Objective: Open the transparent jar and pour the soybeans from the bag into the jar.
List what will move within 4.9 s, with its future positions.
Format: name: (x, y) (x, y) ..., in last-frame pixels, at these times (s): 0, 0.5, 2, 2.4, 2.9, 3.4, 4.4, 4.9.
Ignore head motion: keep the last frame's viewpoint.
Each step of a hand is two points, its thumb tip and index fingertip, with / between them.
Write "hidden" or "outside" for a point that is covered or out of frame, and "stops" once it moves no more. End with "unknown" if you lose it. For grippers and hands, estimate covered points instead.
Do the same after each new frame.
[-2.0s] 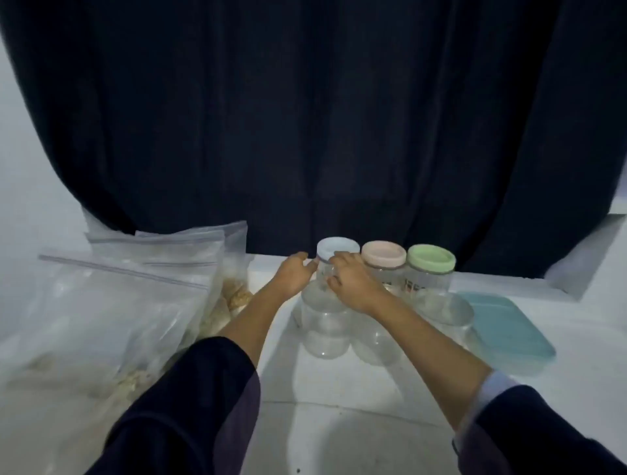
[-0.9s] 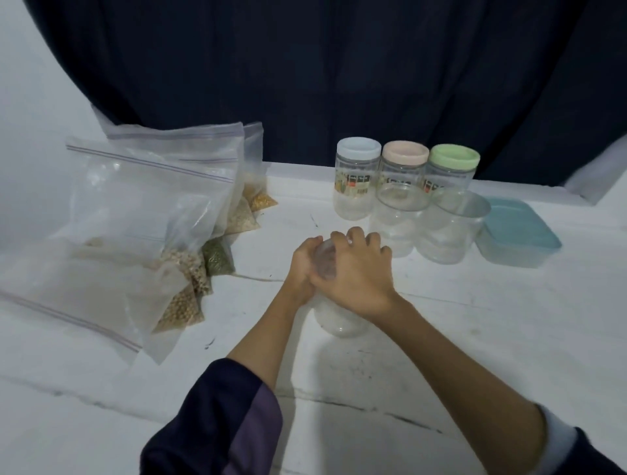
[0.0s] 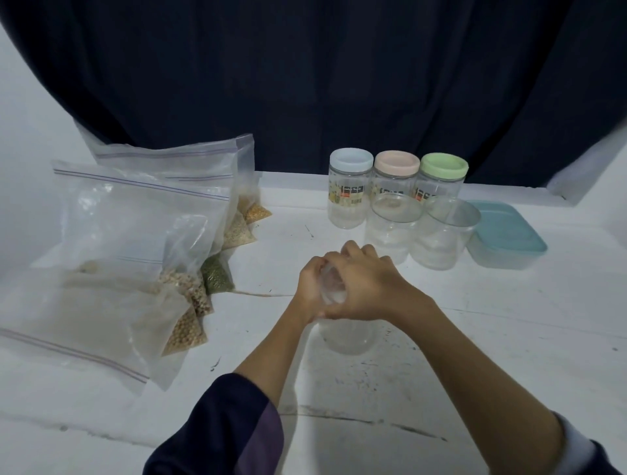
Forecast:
transparent round lid: (349, 284) (413, 249) (424, 331) stops
zip bag of soybeans: (98, 323) (98, 323) (98, 323) (111, 321) (140, 308) (254, 311) (266, 318) (260, 306)
left hand: (330, 259)/(350, 265) (328, 265)/(362, 276) (170, 226)/(187, 214) (16, 269)/outside (71, 219)/(64, 228) (191, 184)/(177, 180) (253, 221)/(238, 232) (251, 178)/(242, 201)
right hand: (313, 308)/(323, 255) (427, 221)/(420, 218) (207, 238)/(209, 211) (29, 380)/(30, 284) (104, 244)/(126, 265) (226, 219)/(234, 239) (265, 216)/(266, 232) (229, 180)/(235, 202)

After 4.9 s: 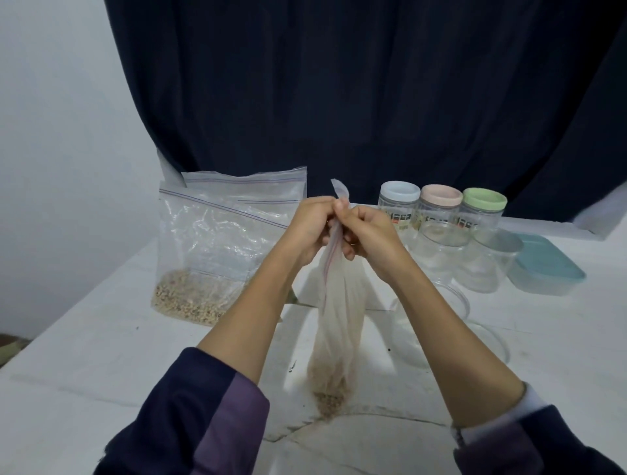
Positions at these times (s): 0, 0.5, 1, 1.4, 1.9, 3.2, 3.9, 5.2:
zip bag of soybeans: (337, 313) (337, 323) (337, 323) (336, 321) (338, 322) (338, 313) (339, 308) (322, 286)
left hand: (348, 201)/(342, 220) (334, 222)/(335, 241) (342, 240)/(346, 241) (344, 234)/(341, 240) (340, 242)/(337, 244) (267, 235)/(253, 240) (277, 218)/(280, 224) (253, 184)/(255, 183)
right hand: (335, 202)/(332, 220) (343, 240)/(332, 246) (335, 225)/(352, 247) (335, 235)/(346, 243) (350, 248)/(356, 245) (415, 248)/(431, 248) (408, 223)/(410, 226) (387, 201)/(389, 221)

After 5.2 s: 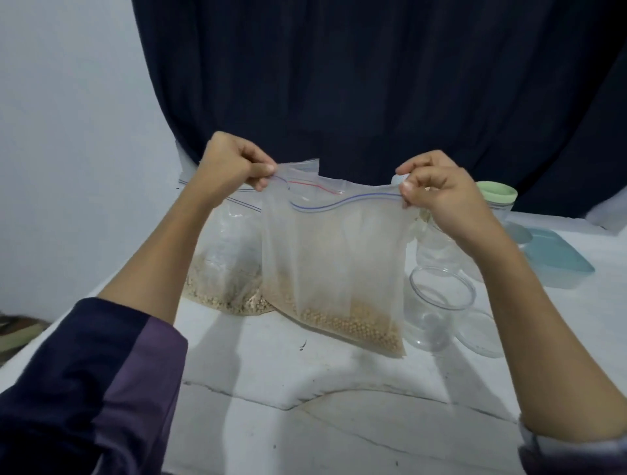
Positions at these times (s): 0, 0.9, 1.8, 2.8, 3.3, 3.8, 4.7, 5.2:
zip bag of soybeans: (335, 264) (325, 282) (350, 249) (367, 175) (367, 171) (370, 166) (375, 175) (389, 191)
left hand: (271, 169)/(273, 169) (285, 195)/(284, 191) (295, 244)/(300, 238) (279, 145)/(303, 143) (284, 128)/(298, 129) (287, 114)/(299, 115) (272, 103)/(288, 115) (294, 106)/(311, 134)
right hand: (398, 186)/(399, 205) (289, 216)/(302, 219) (326, 170)/(336, 179) (398, 79)/(400, 100) (414, 85)/(413, 102) (426, 88)/(425, 102) (439, 99)/(434, 117) (474, 127)/(456, 148)

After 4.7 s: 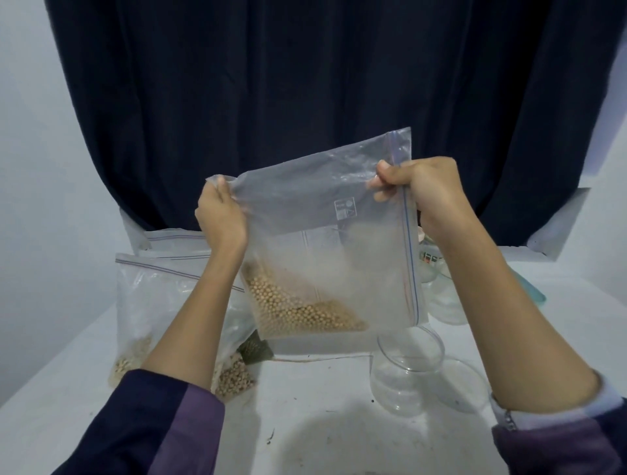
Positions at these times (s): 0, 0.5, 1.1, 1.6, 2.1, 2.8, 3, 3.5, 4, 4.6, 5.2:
zip bag of soybeans: (325, 240) (341, 257) (360, 263) (371, 258) (370, 256) (371, 251) (370, 252) stops
left hand: (212, 177)/(231, 185) (235, 179)/(255, 206) (276, 165)/(274, 201) (270, 155)/(279, 187) (275, 155)/(281, 182) (277, 150)/(284, 176) (274, 150)/(283, 176) (269, 153)/(274, 179) (268, 151)/(276, 177) (265, 152)/(272, 179) (260, 153)/(267, 180)
right hand: (375, 167)/(373, 183) (412, 191)/(399, 211) (432, 209)/(424, 214) (444, 196)/(433, 209) (444, 187)/(433, 206) (443, 183)/(431, 200) (439, 182)/(425, 200) (438, 183)/(422, 201) (439, 182)/(428, 197) (436, 182)/(427, 199) (434, 181)/(424, 199)

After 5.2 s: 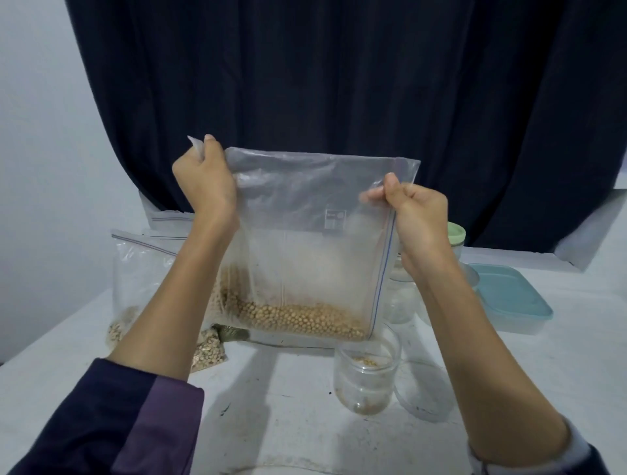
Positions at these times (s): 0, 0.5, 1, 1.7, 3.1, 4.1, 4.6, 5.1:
zip bag of soybeans: (306, 245) (304, 249) (303, 249) (302, 246) (294, 248) stops
left hand: (209, 140)/(204, 167) (208, 138)/(208, 166) (210, 140)/(206, 166) (198, 133)/(200, 168) (192, 139)/(192, 170) (189, 133)/(189, 167) (191, 136)/(193, 169) (194, 139)/(194, 171)
right hand: (385, 173)/(368, 192) (383, 176)/(366, 194) (381, 176)/(364, 195) (383, 172)/(366, 192) (373, 173)/(355, 193) stops

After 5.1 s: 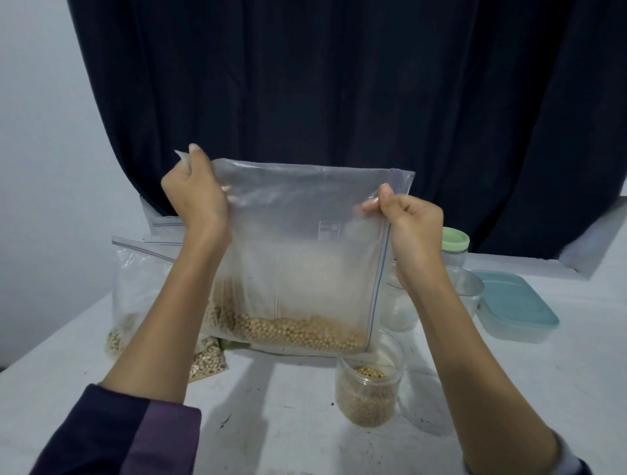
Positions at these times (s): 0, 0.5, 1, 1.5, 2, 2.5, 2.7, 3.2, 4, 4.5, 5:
left hand: (196, 147)/(195, 180) (194, 147)/(195, 179) (195, 146)/(195, 179) (198, 144)/(195, 177) (199, 143)/(198, 175) (199, 140)/(199, 175) (199, 140)/(200, 174) (198, 139)/(197, 172) (198, 136)/(198, 172) stops

